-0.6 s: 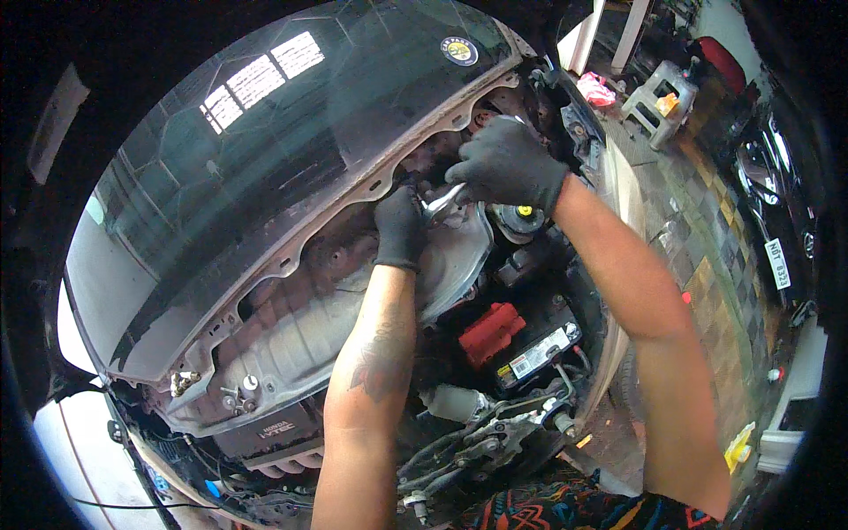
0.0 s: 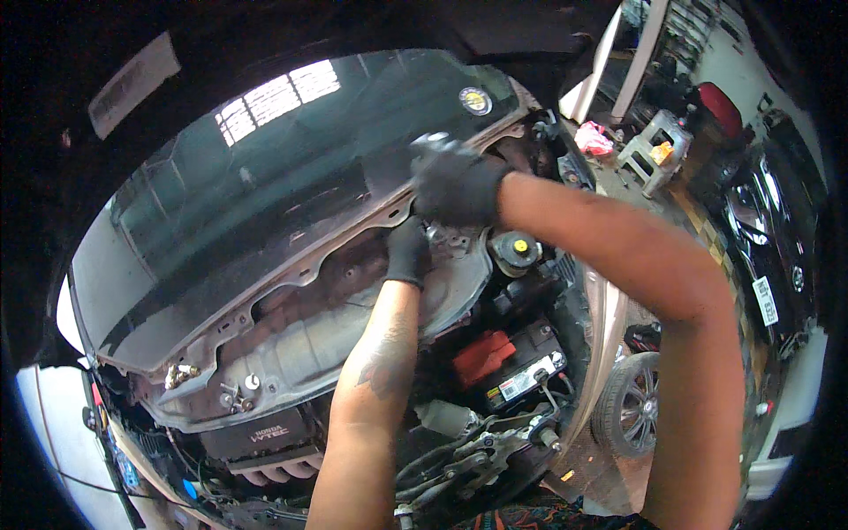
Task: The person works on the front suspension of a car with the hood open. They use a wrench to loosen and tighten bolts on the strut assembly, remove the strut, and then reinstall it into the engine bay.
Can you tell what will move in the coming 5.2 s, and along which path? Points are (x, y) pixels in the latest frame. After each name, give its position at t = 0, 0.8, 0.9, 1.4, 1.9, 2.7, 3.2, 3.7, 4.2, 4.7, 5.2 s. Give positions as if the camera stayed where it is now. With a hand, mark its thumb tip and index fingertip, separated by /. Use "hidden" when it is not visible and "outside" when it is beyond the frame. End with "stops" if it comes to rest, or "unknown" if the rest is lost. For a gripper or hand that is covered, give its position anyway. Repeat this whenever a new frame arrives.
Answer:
silver metal wrench: (429, 179) (471, 222) (474, 221) (468, 210) (406, 288) (359, 281) (333, 276) (307, 272) (293, 270) stops
left hand: (425, 229)/(424, 223) (437, 224)/(438, 220) (439, 223)/(440, 219) (454, 207)/(448, 203) (387, 325)/(361, 313) (345, 311)/(334, 304) (346, 310)/(311, 305) (322, 309)/(272, 302) (327, 310)/(278, 308) (324, 311)/(279, 310) (323, 316)/(281, 317)
right hand: (444, 205)/(449, 197) (470, 233)/(477, 200) (472, 234)/(481, 201) (476, 220)/(475, 198) (414, 296)/(403, 277) (385, 283)/(373, 271) (345, 279)/(329, 270) (321, 270)/(302, 263) (313, 268)/(294, 262) stops

